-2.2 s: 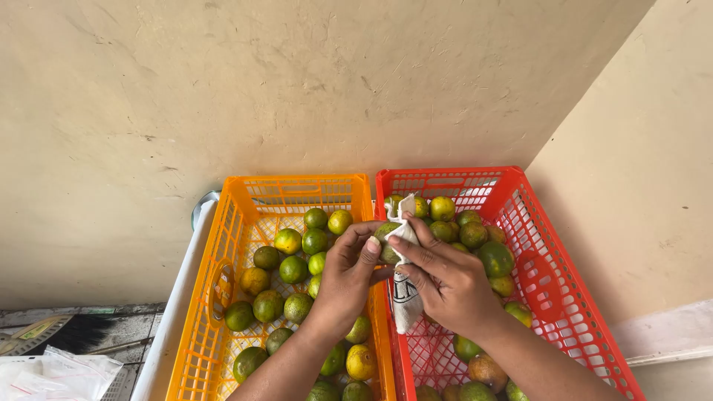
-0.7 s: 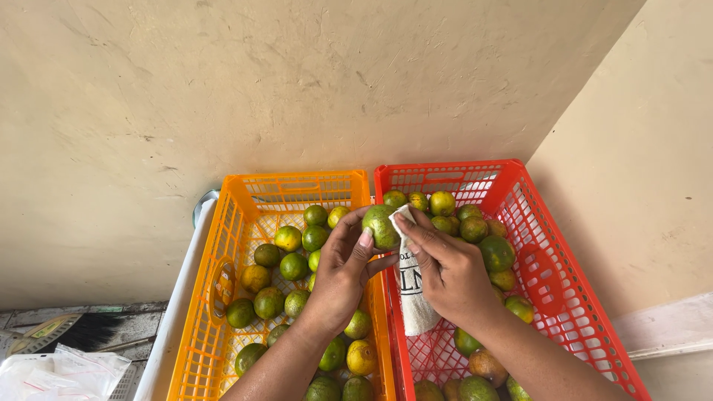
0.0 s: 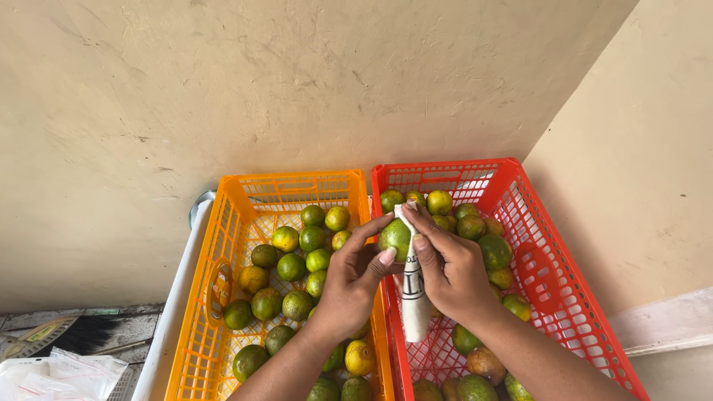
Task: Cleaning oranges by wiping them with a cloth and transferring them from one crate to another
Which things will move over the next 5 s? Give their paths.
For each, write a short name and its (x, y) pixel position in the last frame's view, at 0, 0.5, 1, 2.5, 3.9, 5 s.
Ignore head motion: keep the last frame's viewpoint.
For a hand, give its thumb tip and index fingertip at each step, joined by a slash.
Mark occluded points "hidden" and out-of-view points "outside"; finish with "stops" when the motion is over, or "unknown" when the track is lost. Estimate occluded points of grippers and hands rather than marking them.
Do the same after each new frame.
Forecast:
white cloth with black print: (414, 281) (396, 275) (403, 276) (413, 289) (401, 280) (415, 281)
mottled yellow-green orange: (397, 238) (382, 231) (385, 233) (388, 239) (380, 239) (389, 241)
left hand: (392, 252)/(395, 218) (365, 231)/(377, 224) (374, 235)/(387, 226) (399, 256)/(392, 227) (380, 240)/(378, 224) (397, 256)/(383, 212)
right hand: (417, 241)/(407, 209) (397, 254)/(397, 215) (399, 254)/(399, 218) (411, 247)/(402, 213) (397, 262)/(394, 231) (412, 245)/(392, 211)

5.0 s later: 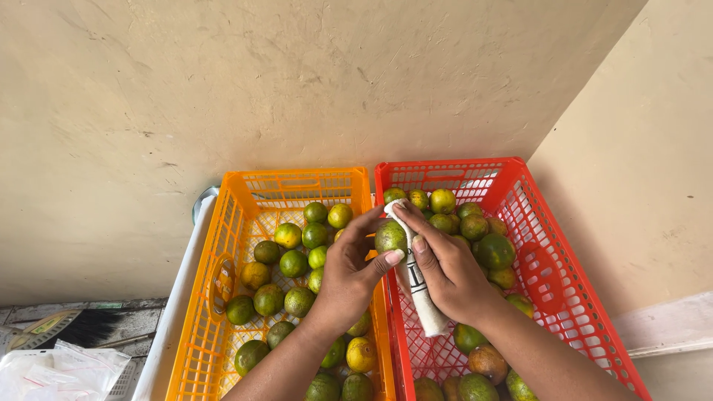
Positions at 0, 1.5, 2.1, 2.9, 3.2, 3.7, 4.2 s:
white cloth with black print: (417, 278) (415, 285) (402, 272) (418, 287) (402, 279) (404, 277) (405, 283)
left hand: (399, 254)/(385, 209) (395, 251)/(387, 215) (374, 232)/(383, 214) (395, 249)/(393, 219) (379, 234)/(389, 217) (390, 244)/(389, 212) (375, 234)/(387, 214)
right hand: (414, 242)/(395, 208) (416, 244)/(405, 208) (408, 247)/(395, 213) (419, 238)/(406, 207) (400, 258)/(388, 231) (404, 251)/(396, 220) (405, 252)/(400, 217)

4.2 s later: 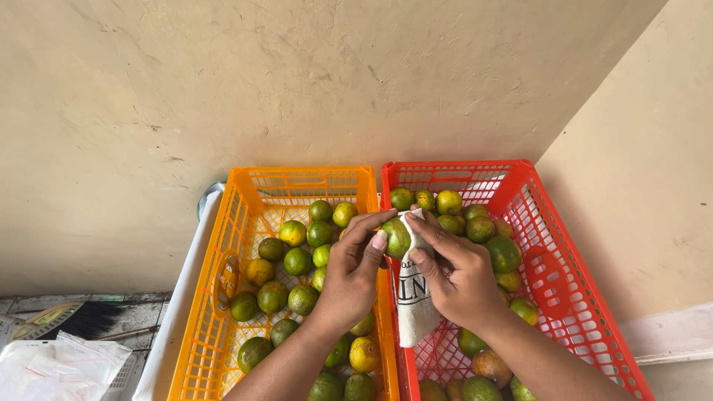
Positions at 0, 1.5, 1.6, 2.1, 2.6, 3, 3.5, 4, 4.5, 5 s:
mottled yellow-green orange: (394, 236) (400, 228) (392, 228) (383, 224) (402, 240) (395, 230) (394, 236) (394, 226) (396, 230) (400, 235)
left hand: (383, 234)/(396, 214) (388, 235)/(393, 221) (382, 230)/(394, 217) (380, 235)/(379, 198) (412, 261)/(397, 233) (391, 240)/(387, 221) (378, 228)/(392, 233) (387, 235)/(393, 216) (399, 244)/(394, 217) (404, 251)/(404, 227)
right hand: (414, 253)/(410, 217) (416, 251)/(419, 212) (409, 253)/(399, 227) (415, 252)/(401, 226) (425, 245)/(410, 213) (412, 253)/(410, 214) (410, 259)/(396, 232) (414, 249)/(401, 222) (414, 247)/(412, 211) (419, 245)/(412, 213)

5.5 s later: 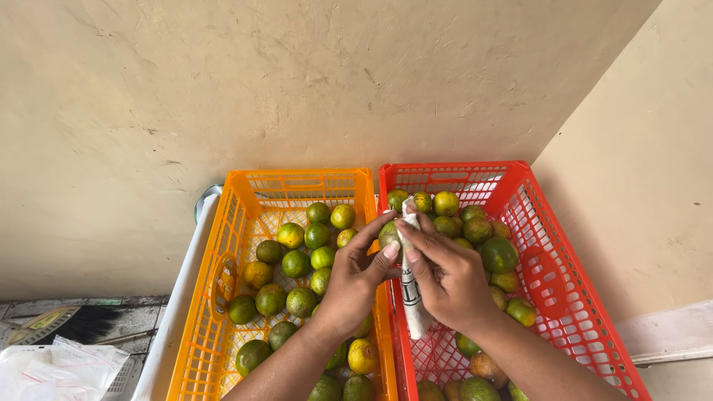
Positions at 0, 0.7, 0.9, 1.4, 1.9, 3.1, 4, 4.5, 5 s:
white cloth with black print: (411, 278) (410, 284) (427, 291) (423, 290) (406, 284) (417, 271) (430, 259) (447, 248) (455, 203)
mottled yellow-green orange: (391, 238) (393, 232) (408, 241) (403, 239) (381, 228) (367, 217) hidden hidden hidden
left hand: (397, 249)/(397, 214) (393, 245)/(389, 219) (406, 256)/(410, 222) (403, 249)/(394, 220) (376, 235)/(371, 211) (359, 221)/(353, 198) (308, 264)/(305, 255) (299, 278)/(288, 261) (309, 281)/(276, 241)
right hand: (410, 252)/(399, 221) (410, 253)/(406, 219) (434, 235)/(414, 208) (425, 244)/(412, 212) (407, 259)/(406, 222) (420, 258)/(391, 245) (435, 236)/(413, 221) (447, 213)/(455, 202) (479, 187)/(474, 172)

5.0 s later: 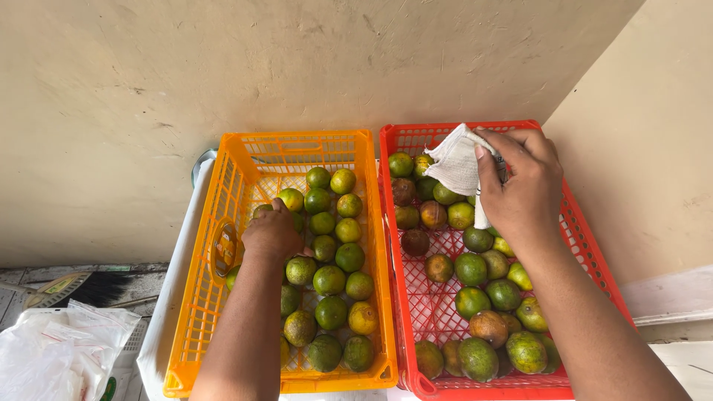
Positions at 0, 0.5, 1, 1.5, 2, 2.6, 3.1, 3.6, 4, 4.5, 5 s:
white cloth with black print: (458, 165) (453, 222) (467, 216) (441, 208) (431, 213) (427, 206) (408, 209) (407, 199) (410, 204) (406, 205) (410, 208)
dark green orange: (471, 268) (471, 268) (468, 271) (431, 225) (394, 202) (392, 197) (391, 200) (389, 199) (390, 199) (381, 199) (391, 201)
left hand: (309, 248)/(275, 208) (383, 212)/(379, 197) (389, 209)/(382, 200) (439, 263)/(426, 205) (416, 217)/(396, 174) (405, 208)/(389, 184) (401, 208)/(403, 197) (394, 208)/(397, 198) (392, 208)/(391, 185) (360, 190)/(383, 184) (378, 199)/(393, 187)
right hand: (485, 147)/(480, 131) (477, 245)/(464, 240) (466, 281)/(460, 247) (433, 224)/(421, 197) (426, 239)/(411, 167) (483, 180)/(425, 176) (407, 220)/(406, 176) (410, 220)/(401, 178) (410, 213)/(402, 175) (403, 227)/(388, 190) (415, 216)/(406, 171)

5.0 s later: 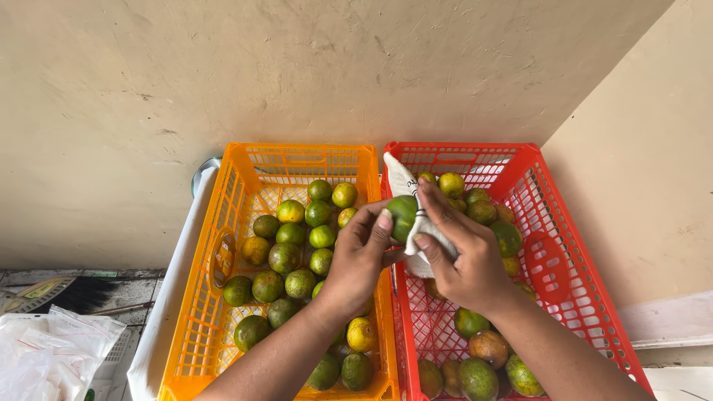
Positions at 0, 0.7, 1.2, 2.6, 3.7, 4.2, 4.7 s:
white cloth with black print: (419, 226) (429, 253) (425, 228) (424, 237) (426, 222) (419, 217) (413, 219)
dark green orange: (402, 218) (415, 228) (411, 217) (410, 222) (403, 211) (402, 216) (400, 229)
left hand: (385, 215)/(399, 203) (424, 241)/(413, 207) (400, 224)/(398, 197) (397, 224)/(393, 199) (392, 218)/(396, 197) (385, 215)/(399, 203) (392, 216)/(406, 203)
right hand: (423, 234)/(416, 189) (441, 224)/(421, 192) (427, 233)/(422, 187) (434, 231)/(425, 189) (420, 236)/(421, 191) (412, 240)/(417, 200) (410, 248)/(410, 206)

